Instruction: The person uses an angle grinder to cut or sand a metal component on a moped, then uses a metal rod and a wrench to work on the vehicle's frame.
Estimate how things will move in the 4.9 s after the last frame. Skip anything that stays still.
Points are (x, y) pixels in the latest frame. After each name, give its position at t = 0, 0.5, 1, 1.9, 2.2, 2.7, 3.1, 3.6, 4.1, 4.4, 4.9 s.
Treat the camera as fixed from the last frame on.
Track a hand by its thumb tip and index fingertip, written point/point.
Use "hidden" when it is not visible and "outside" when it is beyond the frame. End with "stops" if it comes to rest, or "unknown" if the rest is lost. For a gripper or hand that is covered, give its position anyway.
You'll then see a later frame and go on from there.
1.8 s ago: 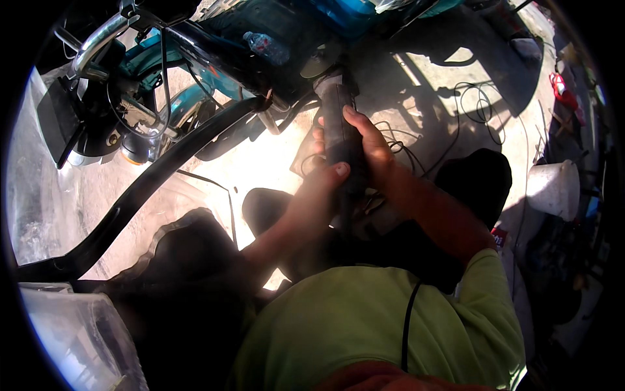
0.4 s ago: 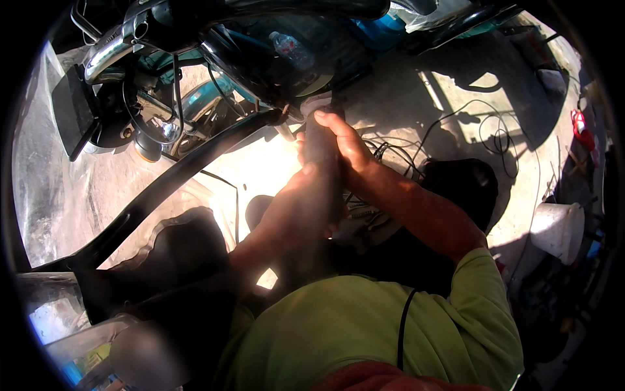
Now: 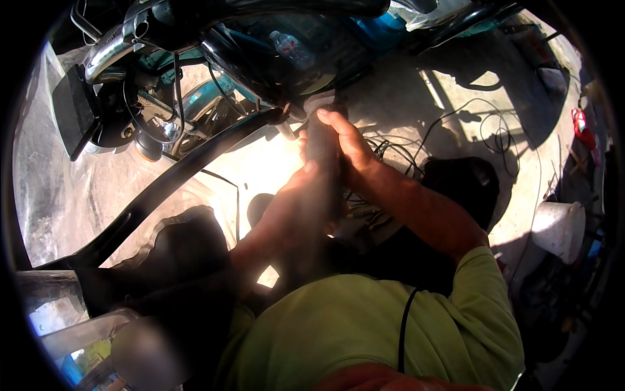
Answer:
black HKK angle grinder: (323, 147) (353, 125) (345, 132) (338, 131) (339, 130) (338, 130) (337, 129) (338, 125) (338, 119) stops
left hand: (309, 160)/(334, 173) (354, 178)/(351, 165) (320, 166)/(375, 167) (300, 147)/(373, 146) (299, 149)/(373, 145) (298, 149)/(372, 145) (300, 148)/(372, 146) (305, 142)/(375, 135) (299, 134)/(376, 128) (294, 136)/(377, 126) (294, 133)/(379, 125)
right hand: (323, 111)/(305, 131) (348, 112)/(343, 117) (344, 96)/(323, 121) (320, 86)/(316, 125) (322, 86)/(317, 122) (319, 83)/(312, 120) (319, 84)/(314, 119) (317, 79)/(310, 112) (314, 74)/(310, 100) stops

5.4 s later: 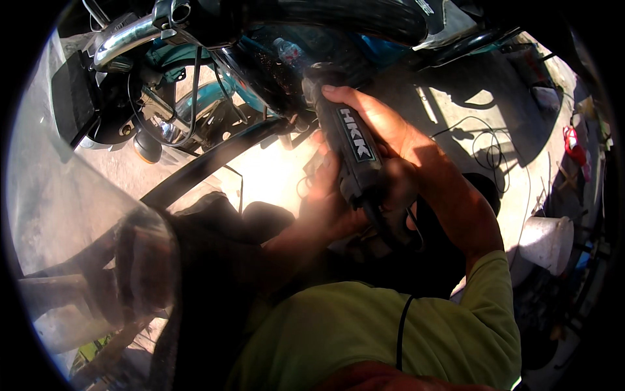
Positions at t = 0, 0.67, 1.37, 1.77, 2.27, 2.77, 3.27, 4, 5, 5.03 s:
left hand: (306, 148)/(386, 145) (306, 150)/(383, 146) (308, 148)/(380, 145) (306, 148)/(378, 143) (304, 149)/(376, 145) (304, 148)/(373, 144) stops

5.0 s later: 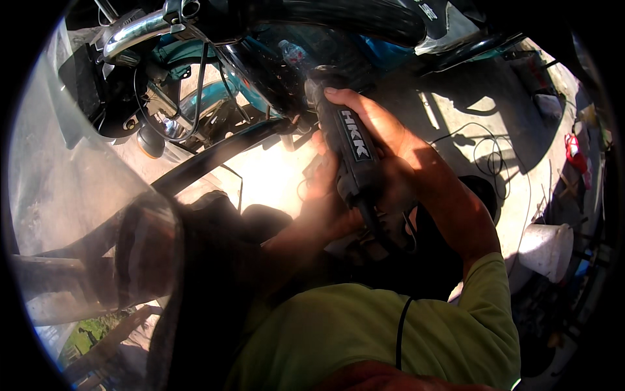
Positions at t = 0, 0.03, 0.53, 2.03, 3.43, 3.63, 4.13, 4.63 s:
black HKK angle grinder: (348, 136) (348, 136) (347, 135) (346, 135) (417, 152) (434, 160) (471, 167) (491, 196)
left hand: (308, 149)/(370, 146) (308, 149)/(369, 146) (306, 147)/(377, 144) (307, 148)/(375, 144) (381, 186)/(373, 162) (393, 185)/(385, 165) (401, 185)/(394, 168) (344, 169)/(333, 160)
right hand: (329, 91)/(321, 115) (329, 92)/(321, 115) (330, 90)/(319, 113) (333, 90)/(321, 111) (403, 108)/(395, 115) (405, 116)/(396, 121) (444, 140)/(437, 145) (486, 187)/(487, 190)

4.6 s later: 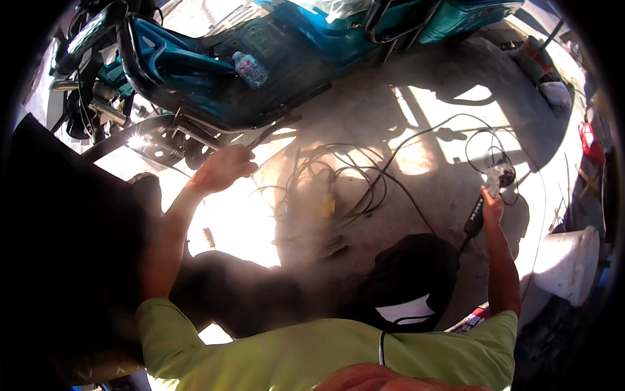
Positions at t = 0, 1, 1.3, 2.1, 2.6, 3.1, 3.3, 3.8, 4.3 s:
black HKK angle grinder: (486, 197) (503, 247) (506, 253) (503, 249) (496, 243) stops
yellow extension cord socket: (327, 204) (327, 204) (327, 204) (327, 204) (327, 204) (327, 204) (327, 204) (326, 212) (299, 204)
black power plug with cord: hidden (341, 212) (341, 212) (341, 212) (341, 212) hidden hidden hidden (311, 199)
left hand: (251, 167)/(248, 160) (223, 201)/(222, 203) (229, 203)/(226, 204) (237, 213)/(236, 213) (244, 219)/(244, 219) (242, 227)/(241, 226) (244, 228)/(243, 228) (256, 222)/(256, 221) (275, 221)/(271, 196)
right hand: (481, 188)/(484, 191) (490, 247)/(498, 256) (489, 250)/(495, 260) (490, 257)/(505, 255) (406, 238)/(408, 226) (337, 263)/(331, 247) (334, 245)/(333, 230) (337, 221)/(325, 200) (309, 218)/(309, 196)

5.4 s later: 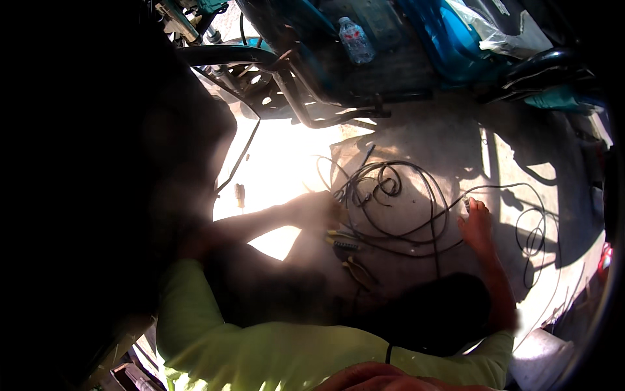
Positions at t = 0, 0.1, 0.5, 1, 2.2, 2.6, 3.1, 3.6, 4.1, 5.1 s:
yellow extension cord socket: (337, 215) (343, 223) (353, 220) stops
yellow-handled pliers: (358, 271) (358, 271) (350, 268) (362, 271) (324, 96) (319, 88) (323, 96) (316, 97) (316, 96) (301, 100)
black power plug with cord: (468, 204) (460, 191) (463, 188) (463, 188) hidden hidden hidden hidden hidden hidden
left hand: (333, 227)/(336, 211) (337, 226)/(340, 209) (330, 194)/(328, 181) (322, 192)/(320, 181) (307, 92)/(314, 89) (338, 96)/(328, 92) (331, 96)/(326, 86) (324, 99)/(322, 94) (323, 99)/(327, 96) (308, 98)/(315, 99)
right hand: (460, 213)/(467, 203) (441, 219)/(449, 199) (356, 282)/(352, 259) (366, 283)/(369, 273) (312, 106)/(325, 99) (319, 110)/(333, 102) (327, 128)/(336, 89) (319, 138)/(312, 100) (325, 135)/(317, 118) (312, 144)/(336, 114)

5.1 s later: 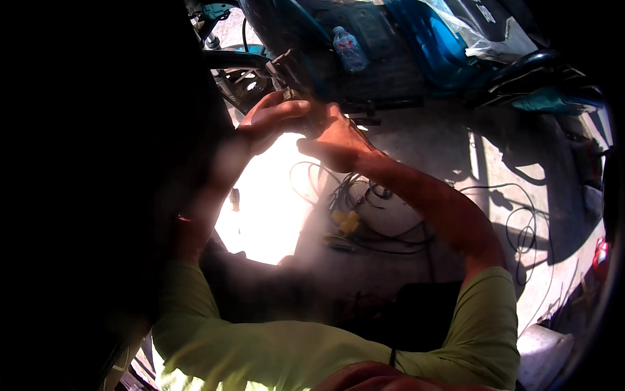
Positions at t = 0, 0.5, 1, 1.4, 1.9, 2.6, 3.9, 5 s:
yellow-handled pliers: (298, 104) (303, 104) (319, 87) (322, 77) (317, 78) (311, 81) (338, 82) (347, 76)
left hand: (304, 101)/(311, 103) (313, 99)/(321, 103) (327, 81)/(330, 86) (324, 76)/(324, 80) (334, 81)/(328, 84) (332, 83)/(329, 87) (329, 81)/(328, 84) (163, 97)/(202, 77)
right hand: (307, 145)/(330, 117) (314, 141)/(326, 109) (337, 113)/(334, 71) (329, 101)/(324, 86) (321, 99)/(319, 96) (321, 108)/(321, 97) (328, 83)/(332, 74) (345, 85)/(348, 82)

